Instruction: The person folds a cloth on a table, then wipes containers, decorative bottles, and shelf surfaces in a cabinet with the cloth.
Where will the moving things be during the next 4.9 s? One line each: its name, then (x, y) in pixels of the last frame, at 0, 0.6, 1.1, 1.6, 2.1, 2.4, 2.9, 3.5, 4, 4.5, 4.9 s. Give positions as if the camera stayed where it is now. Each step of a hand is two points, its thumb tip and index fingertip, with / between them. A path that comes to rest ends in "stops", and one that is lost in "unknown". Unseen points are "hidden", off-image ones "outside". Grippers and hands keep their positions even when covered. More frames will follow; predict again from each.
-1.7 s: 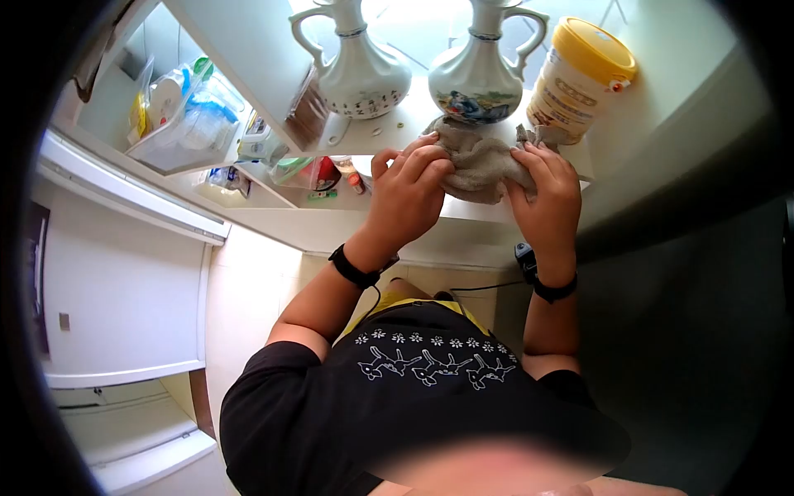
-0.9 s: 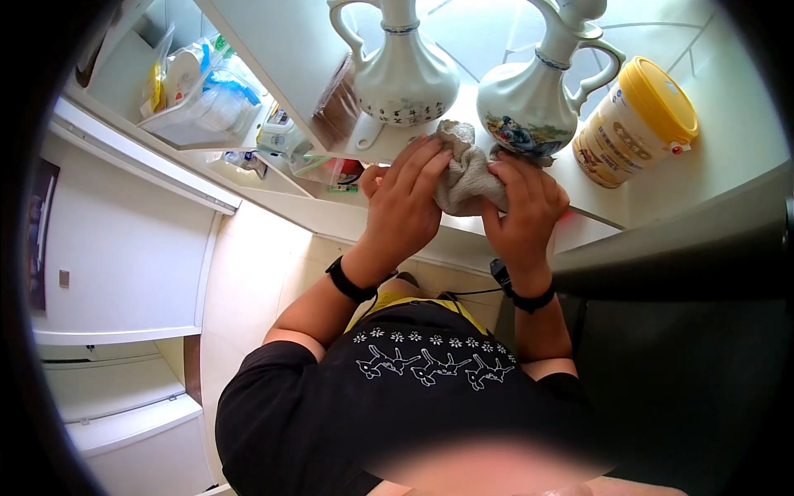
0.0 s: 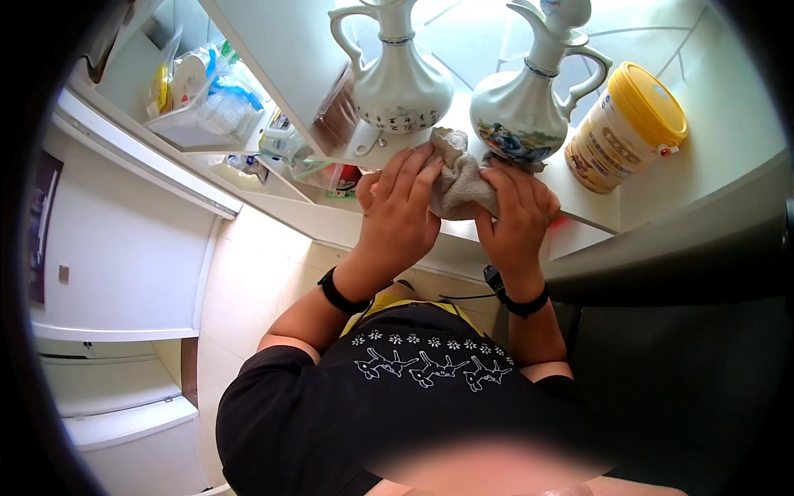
gray cleaning cloth: (460, 182) (470, 178) (469, 185) (471, 190) (499, 200) (516, 142) (516, 138) (518, 140) (527, 159) (524, 162) (529, 154)
left hand: (427, 210)/(439, 163) (456, 197)/(467, 156) (451, 192)/(459, 170) (446, 211)/(461, 170) (448, 186)/(457, 170) (469, 130)/(469, 90) (490, 144)/(506, 100) (480, 138)/(499, 102) (505, 154)/(530, 126) (498, 151)/(520, 133) (492, 157)/(519, 118)
right hand: (479, 204)/(484, 173) (486, 204)/(488, 174) (488, 201)/(483, 183) (489, 215)/(488, 185) (551, 224)/(555, 199) (554, 170)/(583, 130) (530, 164)/(554, 125) (531, 166)/(552, 120) (526, 175)/(536, 139) (523, 166)/(542, 123) (521, 164)/(558, 112)

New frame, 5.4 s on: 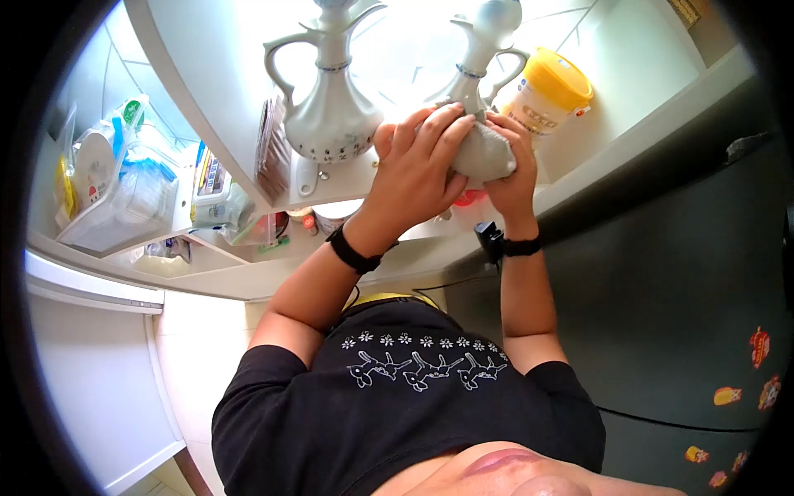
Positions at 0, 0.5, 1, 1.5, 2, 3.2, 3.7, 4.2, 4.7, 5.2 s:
gray cleaning cloth: (480, 153) (481, 155) (486, 173) (489, 189) (429, 209) (361, 252) (330, 225) hidden hidden hidden
left hand: (452, 168)/(469, 123) (451, 161)/(470, 128) (441, 172)/(469, 141) (454, 196)/(480, 187) (397, 212)/(422, 193) (331, 259)/(341, 242) (323, 208)/(327, 192) (338, 201)/(338, 196) (325, 211)/(329, 200) (326, 203)/(328, 190)
right hand: (476, 152)/(486, 125) (473, 149)/(489, 118) (476, 166)/(509, 136) (499, 189)/(510, 166) (434, 213)/(440, 183) (397, 271)/(397, 248) (336, 247)/(326, 211) (334, 217)/(335, 215) (330, 204)/(328, 200) (322, 201)/(323, 202)

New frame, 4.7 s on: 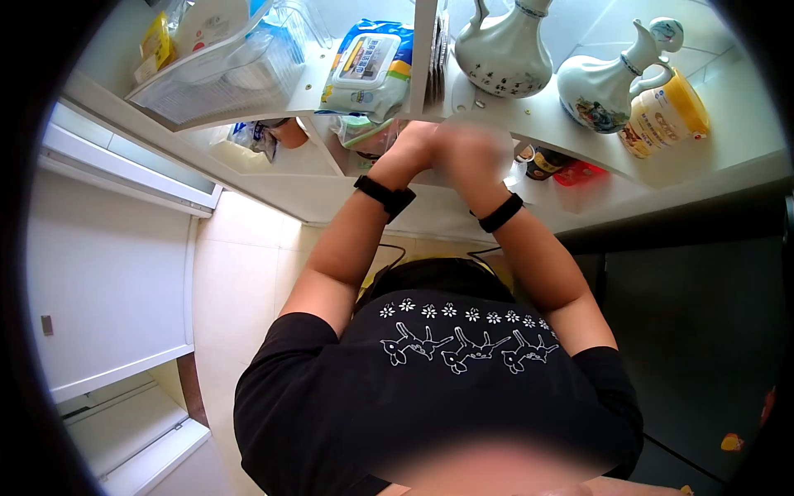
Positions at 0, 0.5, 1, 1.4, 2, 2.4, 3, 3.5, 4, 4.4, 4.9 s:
gray cleaning cloth: hidden hidden (452, 146) (468, 149) (511, 232) (559, 210) (543, 201) stops
left hand: (446, 145)/(451, 136) (452, 136)/(454, 126) (446, 129)/(444, 125) (452, 141)/(455, 131) (484, 229)/(498, 224) (537, 216)/(555, 210) (523, 220)/(537, 200) (518, 222)/(540, 199) (517, 222)/(539, 203) (520, 215)/(537, 202) (509, 215)/(534, 205)
right hand: (453, 139)/(451, 135) (450, 133)/(449, 134) (456, 159)/(459, 127) (481, 180)/(475, 146) (530, 243)/(533, 229) (573, 224)/(579, 212) (537, 219)/(549, 200) (537, 212)/(549, 192) stops

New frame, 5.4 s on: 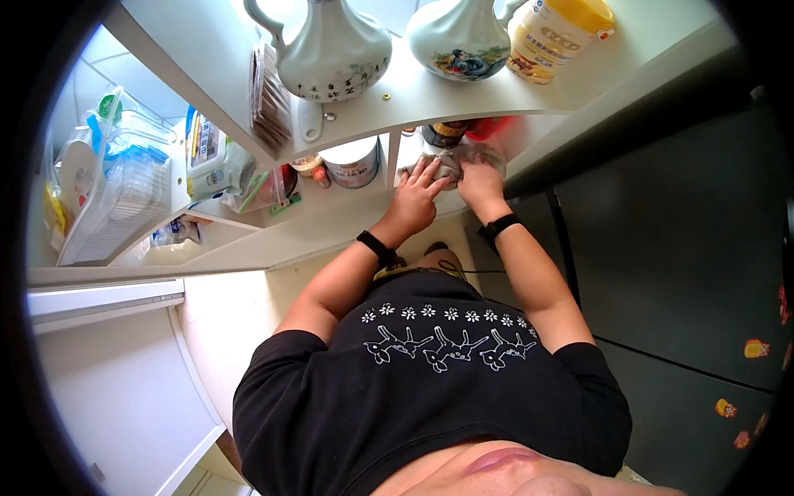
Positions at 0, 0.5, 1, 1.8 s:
left hand: (427, 199)/(447, 178) (446, 203)/(454, 171) (446, 192)/(454, 166) (437, 187)/(454, 168)

